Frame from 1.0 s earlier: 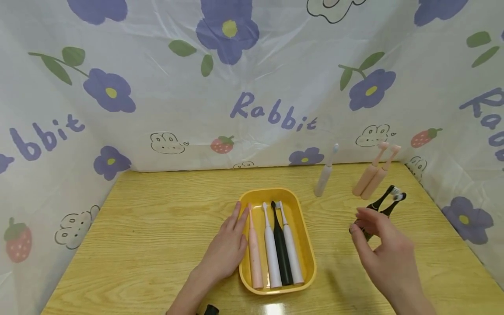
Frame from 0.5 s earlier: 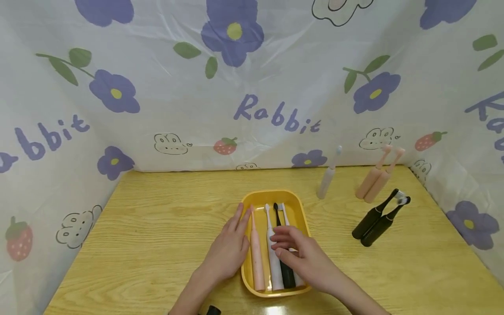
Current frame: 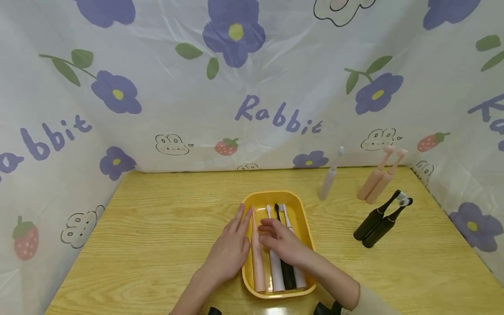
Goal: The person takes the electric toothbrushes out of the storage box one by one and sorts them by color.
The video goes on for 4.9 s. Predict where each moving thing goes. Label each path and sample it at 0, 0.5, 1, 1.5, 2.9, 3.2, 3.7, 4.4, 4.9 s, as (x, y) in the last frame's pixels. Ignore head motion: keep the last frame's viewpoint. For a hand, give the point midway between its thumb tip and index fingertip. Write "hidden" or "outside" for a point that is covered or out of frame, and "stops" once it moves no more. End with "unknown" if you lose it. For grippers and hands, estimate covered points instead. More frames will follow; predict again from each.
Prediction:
pink electric toothbrush: (257, 251) (257, 251) (257, 251) (257, 248) (325, 214) (348, 201) (436, 150) (428, 174) (404, 183)
right hand: (253, 226) (256, 217) (250, 220) (244, 220) (303, 209) (324, 196) (397, 147) (408, 168) (390, 176)

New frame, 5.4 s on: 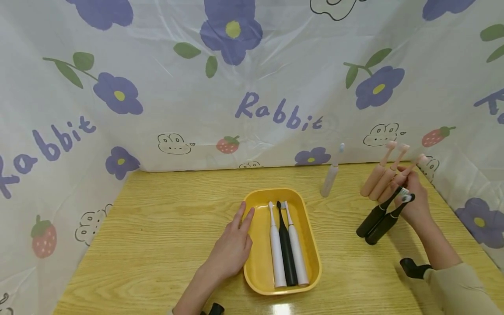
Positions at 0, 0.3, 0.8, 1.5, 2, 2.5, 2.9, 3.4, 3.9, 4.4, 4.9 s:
white electric toothbrush: (276, 246) (276, 246) (276, 246) (276, 246) (276, 246) (276, 246) (271, 245) (258, 245) (258, 241) (271, 232) (310, 193)
right hand: (387, 174) (388, 175) (398, 179) (419, 161) (382, 167) (274, 208) (262, 211) (254, 219) (246, 239) (258, 230) (295, 194)

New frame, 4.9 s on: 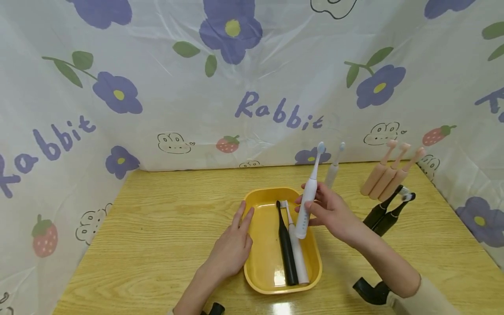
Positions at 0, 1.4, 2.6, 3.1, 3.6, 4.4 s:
white electric toothbrush: (310, 192) (342, 181) (340, 176) stops
black electric toothbrush: (285, 244) (285, 244) (285, 244) (285, 244) (276, 245) (259, 248)
right hand: (295, 193) (331, 179) (321, 186) (283, 202) (271, 214) (256, 229)

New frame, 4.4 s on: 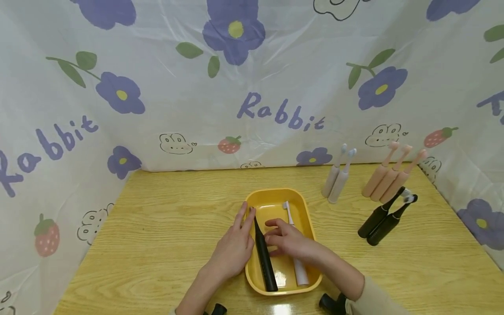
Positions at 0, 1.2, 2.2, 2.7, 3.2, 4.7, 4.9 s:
black electric toothbrush: (261, 248) (269, 233) (293, 211) (305, 202) (331, 201) (375, 232) (378, 232)
right hand: (257, 230) (259, 232) (282, 214) (294, 206) (314, 206) (363, 230) (364, 232)

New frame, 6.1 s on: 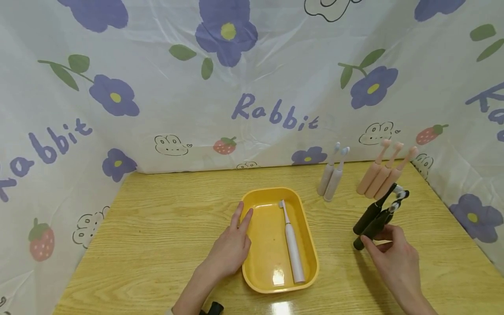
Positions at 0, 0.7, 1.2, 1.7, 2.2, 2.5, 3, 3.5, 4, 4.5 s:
white electric toothbrush: (292, 243) (292, 243) (292, 243) (274, 248) (256, 246) (256, 243) (258, 241) (288, 222) (337, 185) (342, 186)
right hand: (361, 230) (327, 238) (278, 220) (265, 232) (249, 251) (246, 246) (245, 246) (275, 228) (316, 195) (327, 194)

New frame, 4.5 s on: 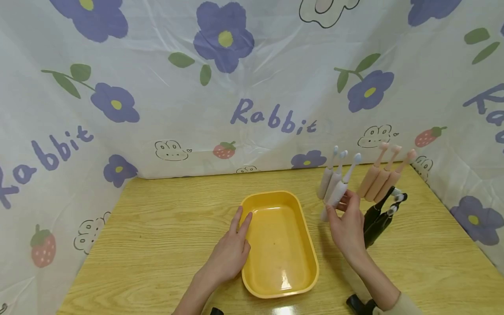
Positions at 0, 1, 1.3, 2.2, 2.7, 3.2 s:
right hand: (326, 197) (328, 191) (328, 192) (324, 207) (321, 215) unknown

